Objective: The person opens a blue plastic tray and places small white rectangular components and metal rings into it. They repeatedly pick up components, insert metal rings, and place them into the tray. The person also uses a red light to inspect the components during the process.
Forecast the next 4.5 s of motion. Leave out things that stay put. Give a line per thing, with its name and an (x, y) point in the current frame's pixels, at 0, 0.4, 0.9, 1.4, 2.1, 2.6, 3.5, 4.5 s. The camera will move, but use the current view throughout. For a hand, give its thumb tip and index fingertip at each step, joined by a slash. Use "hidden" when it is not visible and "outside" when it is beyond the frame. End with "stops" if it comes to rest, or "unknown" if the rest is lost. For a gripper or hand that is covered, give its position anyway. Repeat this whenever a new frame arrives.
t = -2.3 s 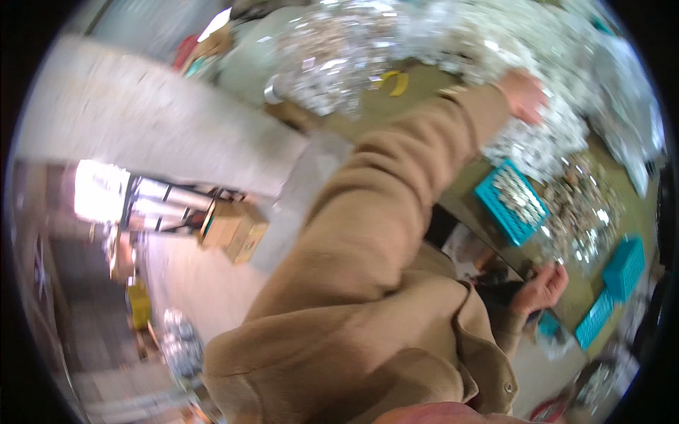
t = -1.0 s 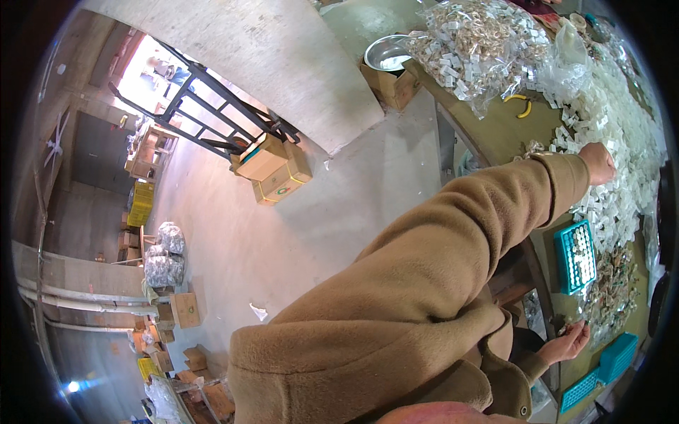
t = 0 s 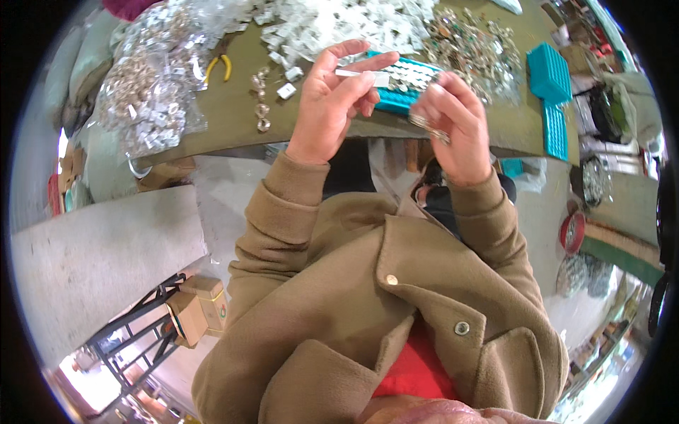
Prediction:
white hinged plastic battery case: (364, 77) (404, 98) (427, 107) (413, 107) (430, 123) (401, 134) (384, 119) (392, 108)
coiled copper wire light string with circuit board: (429, 126) (426, 154) (436, 161) (416, 161) (426, 176) (427, 177) (408, 150) (405, 151)
left hand: (369, 70)/(367, 46) (409, 107)/(399, 69) (422, 123)/(428, 105) (409, 119)/(411, 101) (420, 139)/(424, 122) (399, 141)/(410, 137) (385, 130)/(393, 126) (388, 122)/(397, 117)
right hand: (436, 88)/(438, 89) (426, 117)/(424, 119) (442, 126)/(440, 130) (425, 129)/(425, 134) (427, 144)/(425, 143) (432, 160)/(434, 152) (443, 113)/(443, 110) (426, 93)/(422, 84)

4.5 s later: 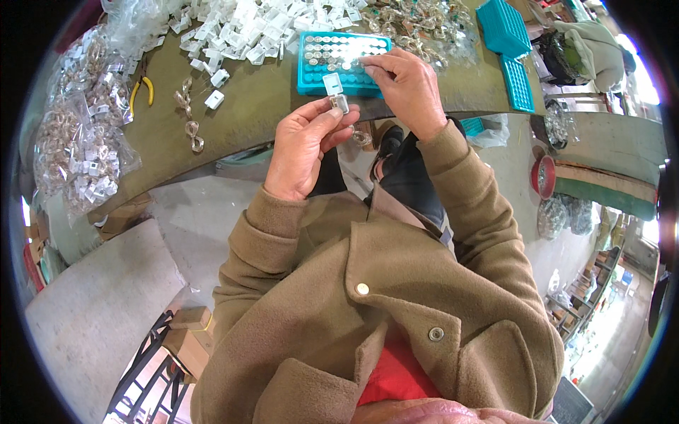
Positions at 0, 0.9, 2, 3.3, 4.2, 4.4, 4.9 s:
white hinged plastic battery case: (336, 92) (347, 95) (337, 87) (374, 111) (389, 129) (390, 135) (395, 128)
coiled copper wire light string with circuit board: (361, 137) (353, 138) (356, 133) hidden hidden (397, 154) hidden
small stack of silver button batteries: (359, 67) (348, 109) (340, 98) (371, 124) hidden hidden hidden
left hand: (335, 108)/(344, 100) (345, 114)/(347, 99) (338, 104)/(342, 95) (359, 121)/(372, 118) (377, 124)/(386, 129) (380, 123)/(388, 131) (383, 120)/(391, 125)
right hand: (373, 68)/(367, 58) (361, 111)/(360, 105) (360, 89)/(361, 77) (375, 108)/(364, 118) (398, 141)/(395, 119) (406, 137)/(413, 103) (399, 146)/(397, 116)

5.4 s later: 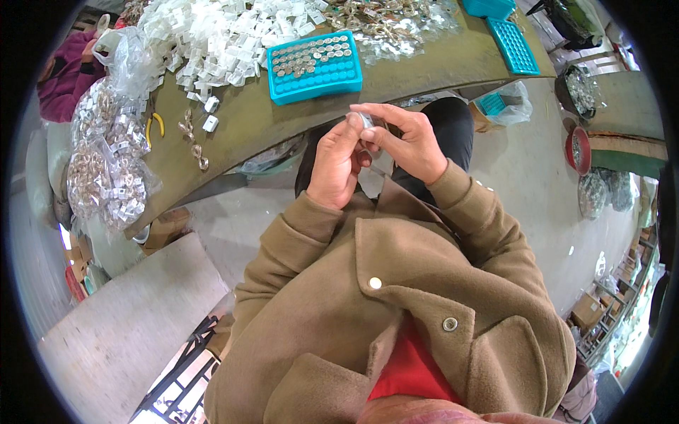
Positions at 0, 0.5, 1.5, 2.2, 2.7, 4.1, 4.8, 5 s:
white hinged plastic battery case: (365, 122) (357, 114) (367, 111) (354, 117) (352, 114) (309, 119) (303, 118) (303, 117)
small stack of silver button batteries: hidden (358, 122) hidden hidden hidden (311, 130) (305, 134) hidden
left hand: (350, 117)/(367, 126) (336, 114)/(363, 121) (353, 120)/(364, 128) (354, 129)/(367, 128) (349, 127)/(368, 130) (293, 130)/(311, 126) (288, 131)/(307, 126) (288, 131)/(307, 130)
right hand: (364, 134)/(355, 109) (368, 101)/(350, 106) (369, 119)/(352, 109) (358, 128)/(349, 125) (364, 120)/(348, 122) (320, 121)/(301, 123) (309, 123)/(290, 124) (305, 130)/(291, 125)

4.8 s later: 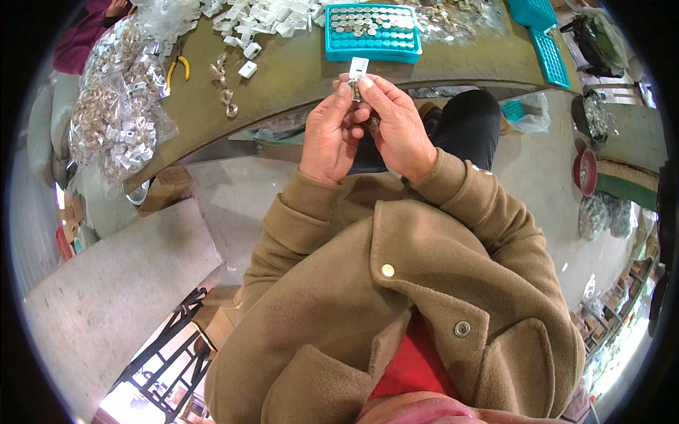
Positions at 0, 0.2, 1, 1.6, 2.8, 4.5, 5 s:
white hinged plastic battery case: (358, 76) (357, 75) (374, 78) (403, 84) (400, 61) (448, 122) (436, 108)
coiled copper wire light string with circuit board: (372, 123) (371, 122) hidden hidden (406, 119) (555, 33) hidden
small stack of silver button batteries: (356, 93) hidden hidden hidden hidden hidden (473, 29)
left hand: (339, 86)/(358, 86) (338, 87)/(357, 90) (358, 91)/(371, 95) (391, 94)/(394, 97) (389, 67)/(399, 71) (446, 123)/(450, 127) (426, 109)/(444, 117)
right hand: (365, 81)/(342, 80) (359, 88)/(342, 82) (378, 84)/(355, 83) (405, 89)/(384, 84) (415, 100)/(408, 120) (572, 43)/(563, 36) (469, 28)/(456, 11)

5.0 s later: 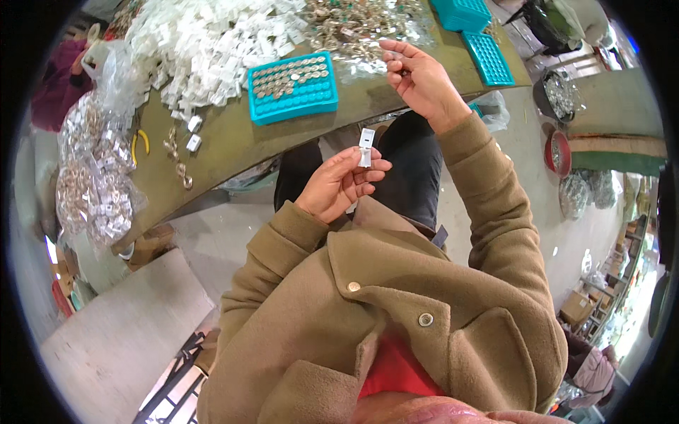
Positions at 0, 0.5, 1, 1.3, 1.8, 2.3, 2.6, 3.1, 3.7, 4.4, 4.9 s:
white hinged plastic battery case: (366, 147) (342, 148) (337, 145) (358, 153) (325, 137) (295, 141) (260, 120) (293, 116) (302, 136) (295, 148) (301, 134)
coiled copper wire light string with circuit board: hidden hidden hidden hidden (380, 47) (363, 47) (365, 39) (344, 128) (334, 143) (337, 153) (353, 176)
small stack of silver button batteries: (394, 56) (280, 89) hidden hidden hidden hidden hidden hidden hidden hidden hidden
left hand: (355, 151)/(376, 153) (331, 154)/(354, 151) (328, 152)/(349, 151) (347, 159)/(365, 159) (335, 142)/(347, 139) (329, 133)/(339, 136) (297, 103)/(312, 106) (325, 105)/(326, 96) (326, 126)/(325, 128) (325, 150)/(323, 150) (303, 142)/(318, 128)
right hand: (389, 56)/(374, 41) (309, 80)/(276, 77) (324, 53)/(312, 45) (355, 13)/(357, 6) (381, 5)/(374, 3) (365, 14)/(360, 10) (374, 12)/(368, 6) (331, 89)/(330, 77) (331, 117)/(333, 115) (347, 122)/(344, 120) (337, 134)/(339, 138)

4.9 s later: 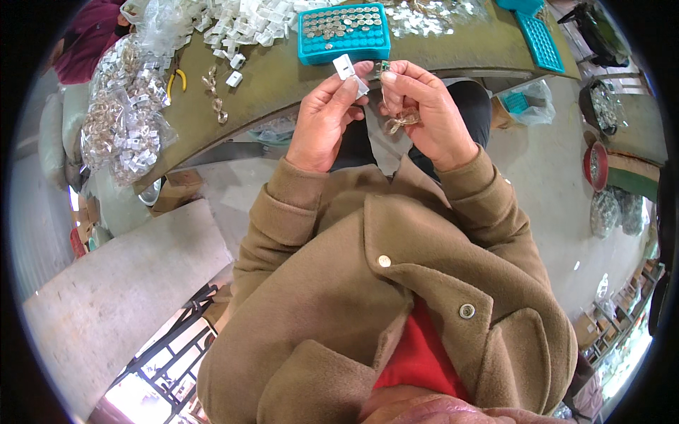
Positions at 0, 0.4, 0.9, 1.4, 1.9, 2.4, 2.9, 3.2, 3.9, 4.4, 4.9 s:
white hinged plastic battery case: (349, 74) (367, 68) (363, 64) (348, 73) (328, 74) (323, 73) (347, 90) (348, 78) (326, 69) (326, 60) (329, 67)
coiled copper wire light string with circuit board: (400, 121) (389, 125) (383, 121) (382, 115) (386, 98) (382, 96) (365, 118) (365, 114) (351, 99) stops
left hand: (351, 81)/(367, 71) (361, 84)/(362, 65) (357, 82)/(357, 60) (348, 82)/(353, 77) (322, 79)/(337, 73) (314, 80)/(329, 79) (347, 97)/(354, 90) (343, 92)/(352, 87) (320, 84)/(330, 76) (323, 78)/(331, 67) (327, 85)/(331, 73)
right hand: (388, 75)/(390, 79) (381, 78)/(377, 81) (373, 82)/(369, 81) (364, 92)/(362, 85) (366, 94)/(366, 86) (362, 86)/(361, 76) (348, 30)/(348, 28) (350, 35)/(348, 33) (341, 37)/(344, 31) (332, 75)/(336, 64) (344, 81)/(336, 76)

